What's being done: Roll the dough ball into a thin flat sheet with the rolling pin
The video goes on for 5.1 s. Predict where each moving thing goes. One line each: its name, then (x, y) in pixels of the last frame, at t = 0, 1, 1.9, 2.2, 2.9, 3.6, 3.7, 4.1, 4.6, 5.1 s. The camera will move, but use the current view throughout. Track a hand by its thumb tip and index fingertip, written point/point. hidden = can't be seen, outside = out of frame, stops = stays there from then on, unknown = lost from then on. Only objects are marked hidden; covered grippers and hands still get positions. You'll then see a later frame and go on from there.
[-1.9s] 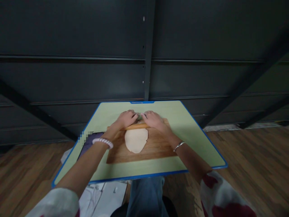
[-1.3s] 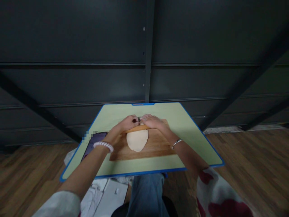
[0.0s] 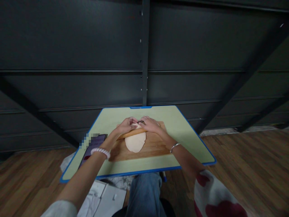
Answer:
wooden rolling pin: (134, 132) (134, 132) (134, 132) (134, 132) (135, 132) (135, 131) (135, 131) (135, 132) (136, 127) (136, 124)
left hand: (138, 126)/(137, 123) (136, 125)/(136, 125) (138, 126)/(137, 124) (139, 125)/(137, 129) (136, 123)/(136, 126) (134, 118)/(135, 122) (132, 118)/(134, 120) (130, 136)/(129, 128) (133, 125)/(130, 121) (131, 120)/(130, 114)
right hand: (140, 123)/(140, 122) (139, 125)/(139, 125) (139, 124)/(138, 125) (140, 123)/(139, 125) (140, 123)/(139, 124) (141, 121)/(141, 121) (141, 121)/(142, 121) (142, 135)/(140, 127) (141, 124)/(141, 120) (141, 118)/(142, 118)

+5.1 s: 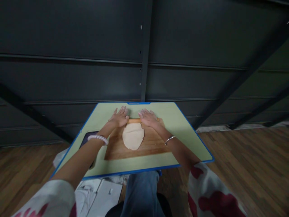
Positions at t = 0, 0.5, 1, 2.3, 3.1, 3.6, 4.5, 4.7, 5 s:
wooden rolling pin: (134, 121) (135, 129) (135, 135) (135, 130) (135, 140) (134, 146) (134, 135) (135, 131) (135, 128)
left hand: (129, 116)/(128, 110) (128, 132)/(127, 124) (128, 148)/(125, 133) (128, 133)/(126, 124) (124, 138)/(124, 139) (123, 150)/(121, 150) (126, 127)/(122, 129) (127, 123)/(123, 123) (130, 118)/(127, 118)
right hand: (140, 115)/(141, 114) (143, 130)/(144, 123) (149, 139)/(146, 132) (146, 129)/(146, 125) (150, 145)/(147, 138) (149, 148)/(148, 141) (146, 130)/(147, 131) (145, 125)/(146, 125) (144, 118)/(147, 118)

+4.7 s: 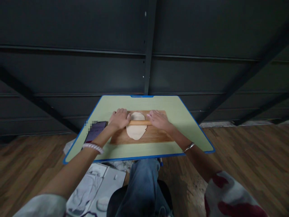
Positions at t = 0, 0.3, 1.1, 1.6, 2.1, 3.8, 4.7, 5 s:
wooden rolling pin: (138, 122) (138, 119) (138, 121) (137, 125) (137, 137) (167, 111) (146, 125) (144, 126)
flattened dough sheet: (136, 127) (136, 127) (136, 127) (136, 127) (136, 127) (147, 122) (140, 128) (140, 128)
left hand: (130, 114)/(127, 114) (133, 109)/(130, 110) (133, 115)/(129, 116) (133, 122)/(129, 113) (132, 144)/(130, 129) (141, 117)/(140, 117) (132, 118)/(130, 115) (135, 129)/(129, 127)
right hand: (148, 116)/(149, 117) (147, 110)/(150, 111) (143, 113)/(147, 113) (145, 120)/(145, 118) (148, 143)/(150, 131) (170, 118)/(163, 123) (151, 130)/(148, 123) (155, 130)/(151, 123)

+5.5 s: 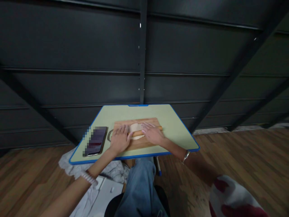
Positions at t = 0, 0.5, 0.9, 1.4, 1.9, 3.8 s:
wooden rolling pin: (137, 133) (136, 127) (135, 125) (137, 131) (138, 137) (135, 123)
left hand: (132, 133)/(128, 127) (131, 121)/(130, 120) (130, 117)/(129, 116) (130, 129)/(128, 127) (134, 144)/(128, 134) (133, 118)/(130, 117)
right hand: (143, 131)/(140, 125) (138, 120)/(137, 120) (138, 116)/(139, 117) (142, 128)/(142, 122) (144, 139)/(141, 132) (137, 116)/(138, 118)

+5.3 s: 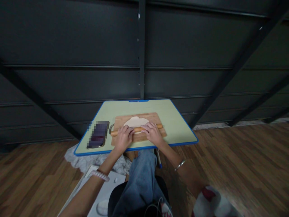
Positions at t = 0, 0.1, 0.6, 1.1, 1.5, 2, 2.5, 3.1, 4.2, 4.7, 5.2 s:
wooden rolling pin: (137, 130) (138, 130) (137, 129) (135, 125) (134, 120) (130, 117) (132, 121) (134, 122) (132, 122) (134, 122) (133, 118)
left hand: (133, 131)/(134, 130) (134, 133)/(134, 132) (134, 135)/(131, 126) (130, 122)/(125, 118) (127, 116)/(124, 115) (123, 110)/(118, 106) (128, 121)/(123, 117) (133, 129)/(127, 122) (128, 126)/(123, 119) (129, 122)/(124, 118) (126, 112)/(125, 109)
right hand: (143, 131)/(140, 127) (143, 132)/(141, 128) (145, 129)/(140, 124) (133, 123)/(131, 119) (131, 115)/(131, 116) (126, 108)/(129, 109) (133, 117)/(132, 113) (134, 120)/(130, 117) (130, 121)/(130, 117) (136, 120)/(135, 115) (133, 111)/(134, 110)

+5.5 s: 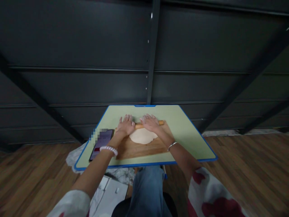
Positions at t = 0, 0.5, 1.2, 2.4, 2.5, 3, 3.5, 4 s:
wooden rolling pin: (140, 126) (143, 134) (146, 129) (147, 135) (147, 136) (149, 130) (150, 124) (150, 131)
left hand: (134, 122)/(131, 116) (138, 134)/(134, 125) (146, 124)/(145, 118) (148, 139)/(144, 126) (149, 141)/(145, 128) (154, 125)/(152, 120) (158, 114)/(153, 111) (153, 128)/(152, 122)
right hand: (141, 120)/(143, 118) (148, 143)/(148, 132) (150, 139)/(153, 128) (151, 149)/(153, 135) (151, 150)/(153, 136) (156, 139)/(158, 129) (160, 124)/(160, 121) (155, 144)/(160, 134)

